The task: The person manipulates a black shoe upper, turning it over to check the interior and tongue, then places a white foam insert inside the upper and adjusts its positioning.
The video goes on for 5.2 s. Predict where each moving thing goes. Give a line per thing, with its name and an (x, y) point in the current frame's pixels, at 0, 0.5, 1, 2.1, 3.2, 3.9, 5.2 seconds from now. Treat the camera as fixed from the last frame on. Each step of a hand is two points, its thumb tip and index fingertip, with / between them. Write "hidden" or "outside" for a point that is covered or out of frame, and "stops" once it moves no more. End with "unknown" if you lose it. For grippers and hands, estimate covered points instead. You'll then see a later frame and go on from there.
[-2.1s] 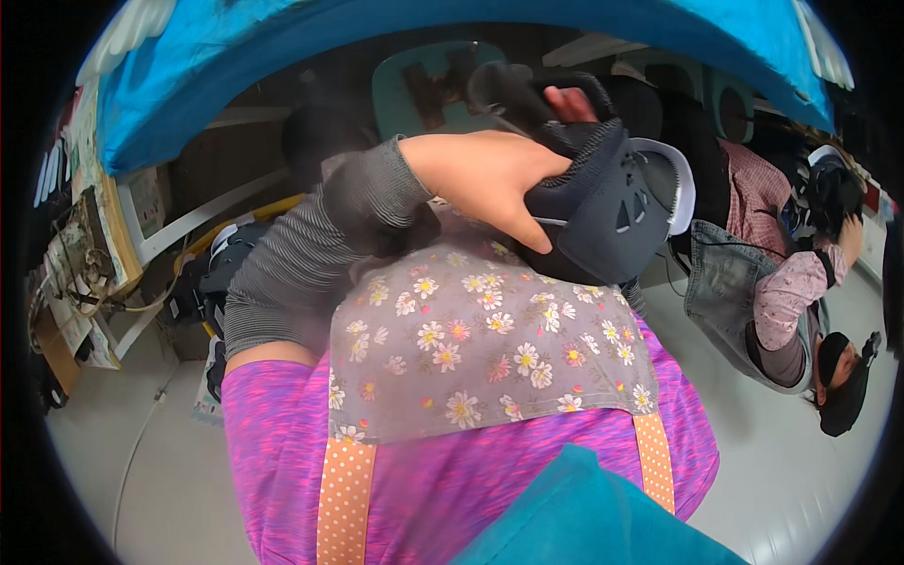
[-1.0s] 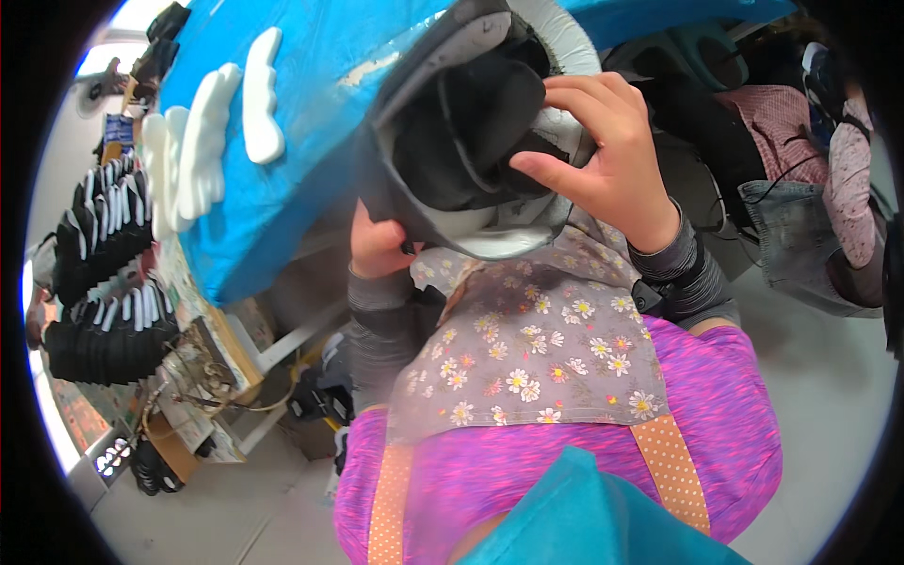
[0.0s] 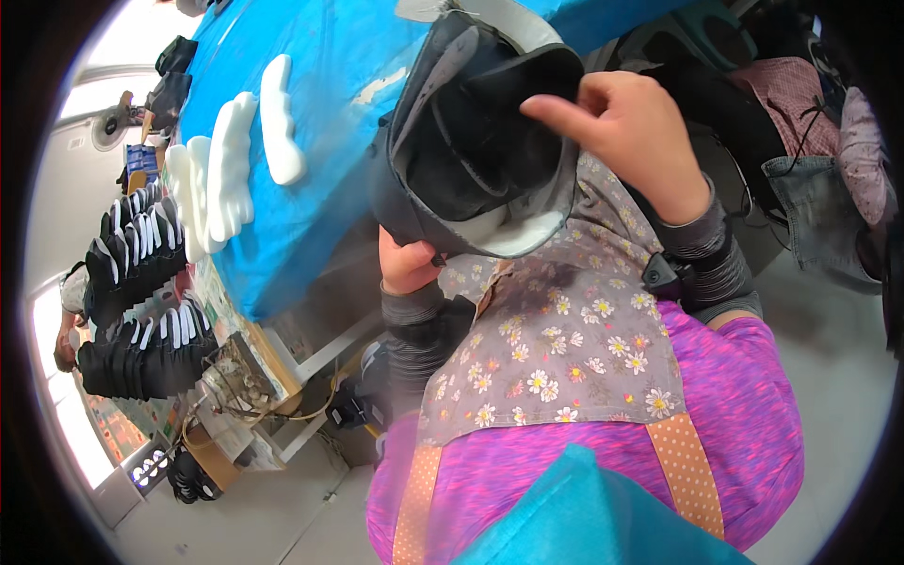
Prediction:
black shoe upper: (477, 138) (503, 149) (568, 143) (586, 167) (621, 167) (607, 183) (604, 178)
left hand: (409, 256)/(415, 177) (438, 254)/(440, 174) (475, 194)/(508, 147) (525, 201)/(541, 166) (597, 223)/(609, 193) (579, 191)/(567, 184) (563, 205)/(548, 142)
right hand: (533, 112)/(603, 126) (576, 97)/(586, 65) (646, 121)/(656, 116) (592, 161)/(571, 184) (625, 225)/(611, 210) (639, 221)/(626, 207) (597, 151)/(590, 151)

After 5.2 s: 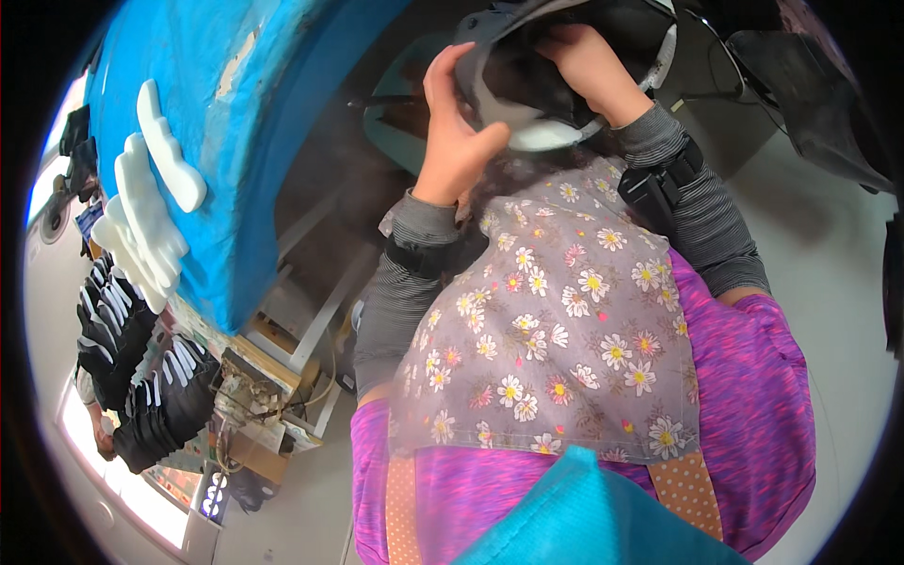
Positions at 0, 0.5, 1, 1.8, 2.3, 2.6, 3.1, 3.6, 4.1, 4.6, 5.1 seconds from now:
black shoe upper: (551, 73) (561, 68) (560, 72) (565, 68) (557, 56) (529, 123) (516, 145) stops
left hand: (501, 122)/(463, 48) (476, 63)/(472, 48) (483, 78)/(476, 63) (494, 61)/(474, 56) (483, 71)/(458, 43) (494, 129)/(450, 63) (442, 157)/(426, 114) (429, 171)/(421, 132) (427, 161)/(414, 139) (429, 165)/(425, 111) (437, 148)/(432, 102)
right hand: (536, 42)/(528, 42) (499, 116)/(525, 112) (522, 113)/(518, 112) (521, 111)/(511, 108) (491, 96)/(509, 96) (498, 147)/(463, 131) (469, 124)/(462, 111) (456, 154)/(457, 142) (453, 140)/(463, 124) (452, 134)/(469, 130) (466, 149)/(469, 143)

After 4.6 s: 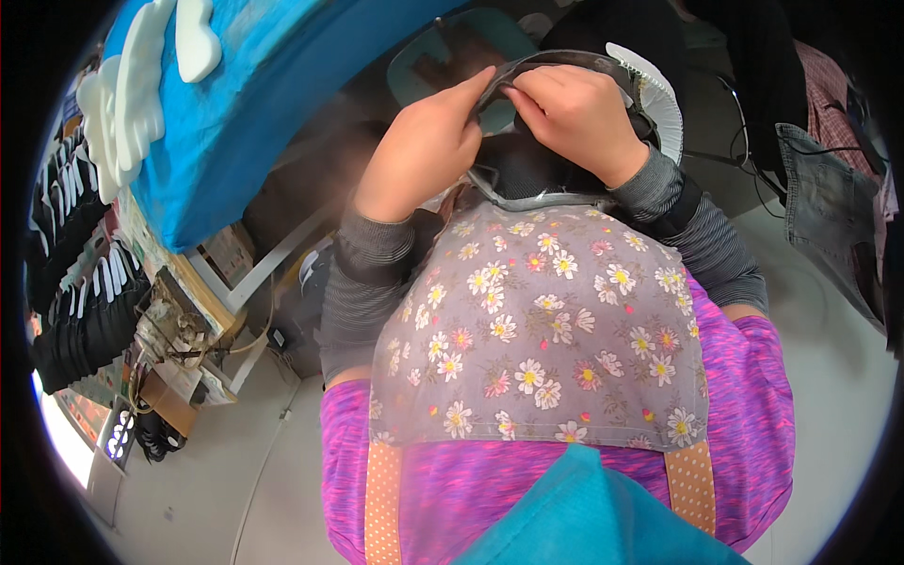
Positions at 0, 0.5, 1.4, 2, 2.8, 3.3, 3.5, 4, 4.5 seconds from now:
left hand: (475, 116)/(493, 63) (482, 105)/(496, 61) (462, 120)/(485, 79) (481, 68)/(476, 44) (464, 136)/(461, 99) (464, 143)/(464, 89) (461, 147)/(467, 93) (466, 121)/(467, 95) (461, 144)/(485, 91)
right hand: (511, 95)/(528, 98) (513, 116)/(519, 111) (506, 109)/(524, 106) (524, 74)/(569, 65) (563, 119)/(566, 112) (506, 151)/(510, 123) (513, 159)/(524, 143) (495, 114)/(515, 106) (503, 113)/(525, 103)

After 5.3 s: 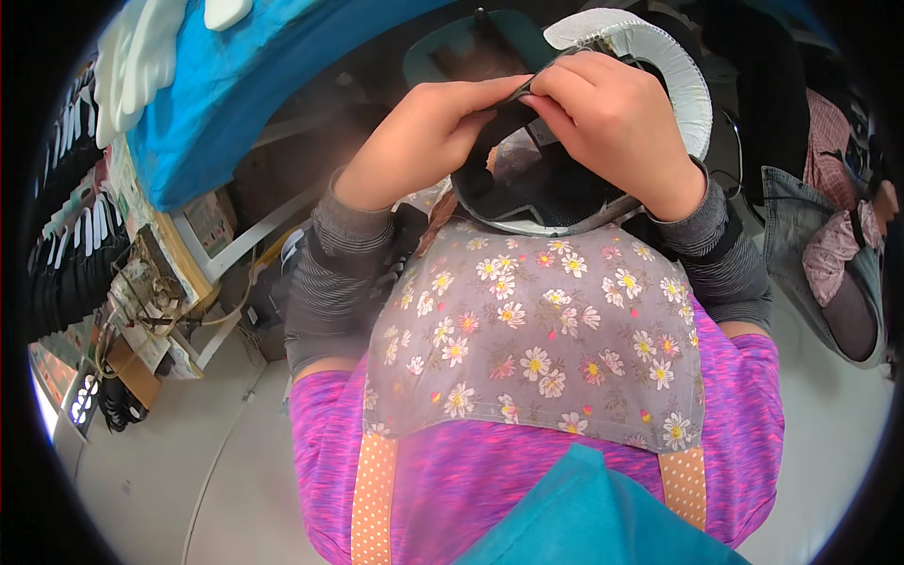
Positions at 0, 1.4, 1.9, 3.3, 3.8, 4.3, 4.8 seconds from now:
black shoe upper: (572, 130) (564, 118) (561, 111) (575, 112) (561, 108) (472, 15) (272, 30)
left hand: (494, 118)/(523, 78) (518, 119)/(514, 87) (524, 109)/(511, 70) (533, 66)/(493, 92) (506, 99)/(488, 85) (373, 29)/(368, 7) (356, 129)/(341, 84)
right hand: (536, 102)/(550, 95) (562, 107)/(584, 107) (542, 136)/(572, 121) (560, 8)/(597, 8) (620, 31)/(635, 22) (711, 45)/outside outside

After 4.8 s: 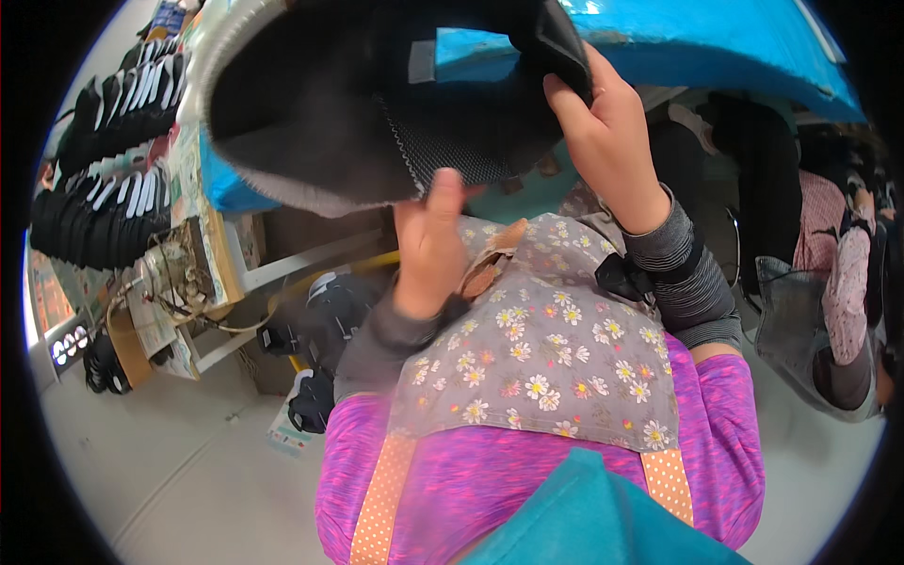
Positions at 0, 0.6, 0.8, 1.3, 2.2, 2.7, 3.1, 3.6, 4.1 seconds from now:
black shoe upper: (395, 99) (415, 284) (424, 285) (430, 290) (432, 280) (431, 281) (424, 275) (428, 271) (440, 275)
left hand: (438, 190)/(430, 155) (408, 252)/(404, 233) (413, 248)/(410, 239) (426, 254)/(410, 241) (417, 262)/(410, 251) (449, 286)/(448, 285) (459, 269)/(442, 266) (472, 265)/(462, 268) (437, 239)/(430, 241)
right hand: (549, 86)/(549, 39) (441, 230)/(440, 226) (444, 225)/(435, 219) (449, 220)/(437, 212) (466, 210)/(453, 198) (466, 215)/(456, 202) (465, 215)/(453, 203) (471, 211)/(457, 201) (468, 221)/(459, 207)

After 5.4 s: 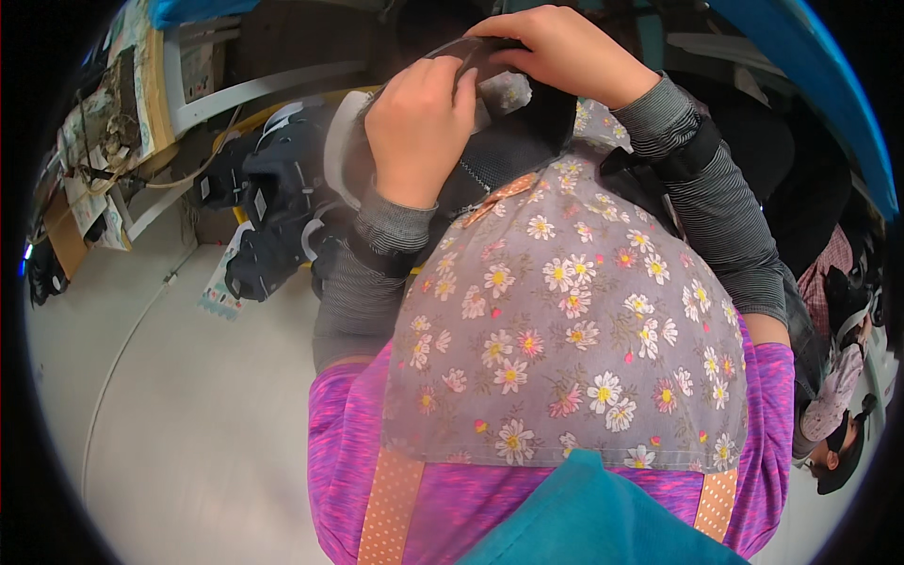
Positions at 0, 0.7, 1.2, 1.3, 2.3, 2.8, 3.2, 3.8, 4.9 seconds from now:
black shoe upper: (466, 130) (465, 127) (464, 130) (465, 130) (460, 124) (451, 109) (454, 111) (455, 111) (205, 64)
left hand: (469, 71)/(454, 66) (462, 95)/(432, 92) (448, 88)/(419, 91) (445, 83)/(414, 92) (434, 70)/(422, 63) (400, 90)/(373, 97) (376, 67)/(348, 86) (375, 101)/(338, 124) outside
right hand: (497, 57)/(479, 39) (493, 53)/(480, 31) (482, 52)/(481, 43) (483, 52)/(478, 41) (478, 65)/(489, 51) (446, 46)/(473, 35) (455, 47)/(472, 37) (471, 53)/(485, 32) outside

